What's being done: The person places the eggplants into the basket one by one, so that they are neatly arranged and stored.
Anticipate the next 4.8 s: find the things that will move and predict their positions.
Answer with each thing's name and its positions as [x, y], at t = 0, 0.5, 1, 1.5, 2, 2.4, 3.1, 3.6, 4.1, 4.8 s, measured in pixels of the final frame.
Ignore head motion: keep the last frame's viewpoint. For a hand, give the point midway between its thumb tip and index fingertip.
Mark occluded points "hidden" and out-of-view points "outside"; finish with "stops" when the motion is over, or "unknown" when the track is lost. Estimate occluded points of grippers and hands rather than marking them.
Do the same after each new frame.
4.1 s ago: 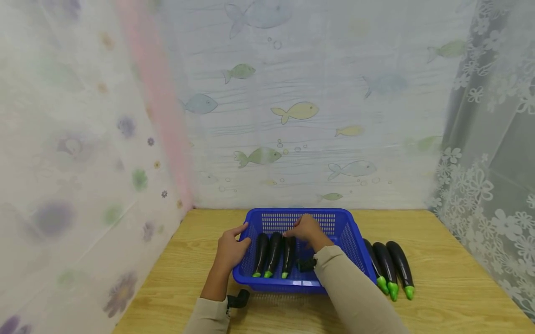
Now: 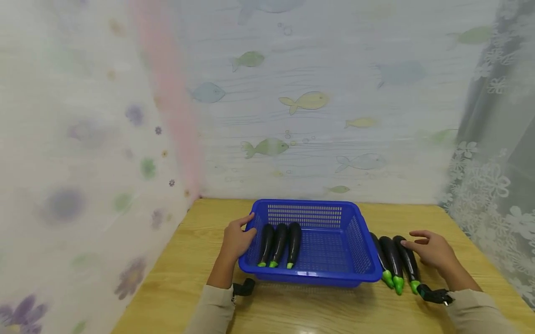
dark purple eggplant with green stem: [410, 263] [409, 263] [408, 261] [407, 253] [398, 243] [389, 235] [366, 225] [349, 228] [334, 231] [325, 236]
right hand: [404, 237] [400, 239] [402, 237] [401, 229] [392, 219] [383, 210] [360, 200] [344, 204] [330, 209] [321, 215]

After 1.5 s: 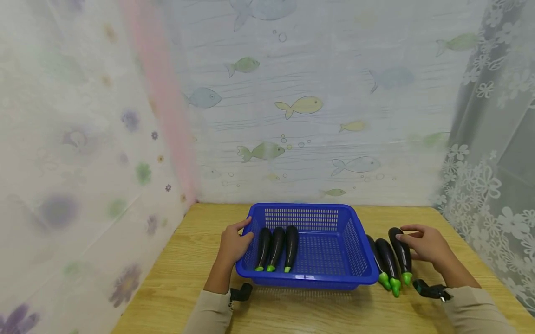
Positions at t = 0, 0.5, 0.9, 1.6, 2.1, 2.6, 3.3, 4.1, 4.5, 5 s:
dark purple eggplant with green stem: [403, 254] [394, 245] [385, 237] [362, 227] [345, 230] [331, 233] [322, 239] [313, 244] [310, 247] [306, 247]
right hand: [396, 231] [388, 221] [379, 212] [357, 202] [340, 207] [327, 211] [318, 218] [311, 226] [307, 229] [304, 229]

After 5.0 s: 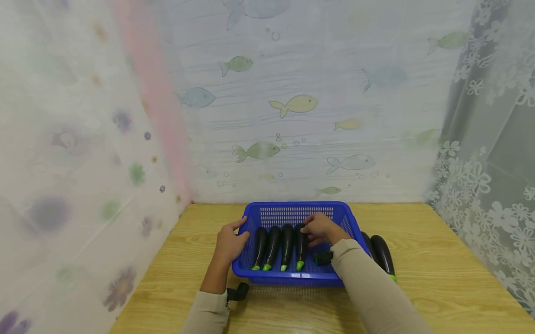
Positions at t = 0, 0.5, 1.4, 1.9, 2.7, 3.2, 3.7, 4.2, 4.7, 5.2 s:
right hand: [300, 228] [300, 228] [303, 217] [314, 208] [347, 210] [371, 218] [380, 230] [377, 237] [378, 238] [382, 232]

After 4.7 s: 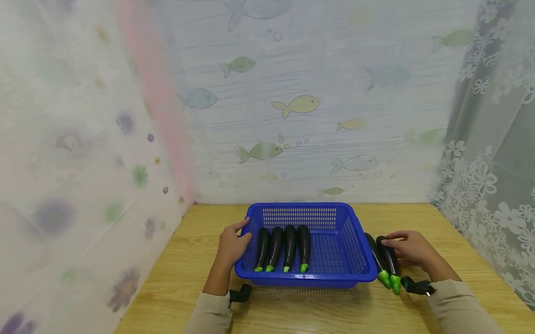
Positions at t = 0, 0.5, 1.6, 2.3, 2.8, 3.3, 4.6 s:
dark purple eggplant with large green stem: [390, 263] [391, 258] [381, 239] [360, 232] [348, 231] [336, 231] [319, 244]
right hand: [382, 239] [386, 234] [374, 216] [353, 210] [341, 208] [330, 209] [317, 224]

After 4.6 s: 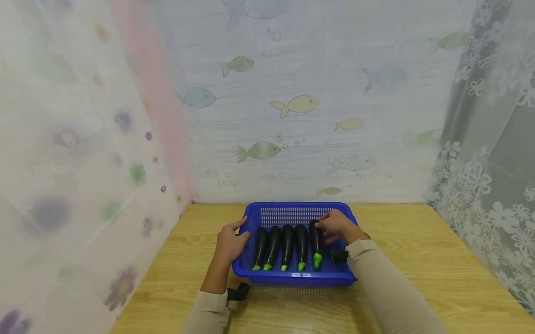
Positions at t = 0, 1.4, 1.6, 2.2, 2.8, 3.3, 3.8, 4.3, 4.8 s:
dark purple eggplant with green stem: [372, 255] [372, 255] [372, 255] [372, 255] [372, 255] [372, 257] [378, 256] [381, 254] [378, 244]
right hand: [315, 224] [314, 229] [315, 228] [319, 208] [351, 206] [358, 229] [373, 232] [374, 235] [372, 225]

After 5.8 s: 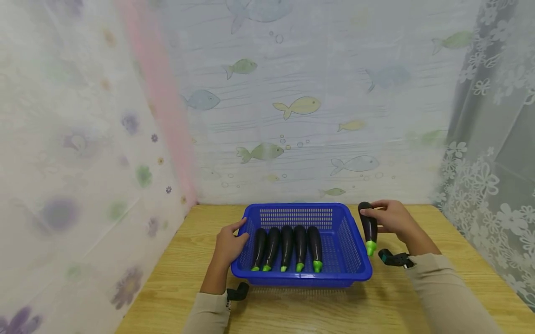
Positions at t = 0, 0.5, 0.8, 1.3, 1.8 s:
dark purple eggplant with green stem: [369, 227] [354, 225] [345, 227] [334, 232] [329, 242]
right hand: [363, 208] [348, 206] [341, 209] [331, 214] [326, 230]

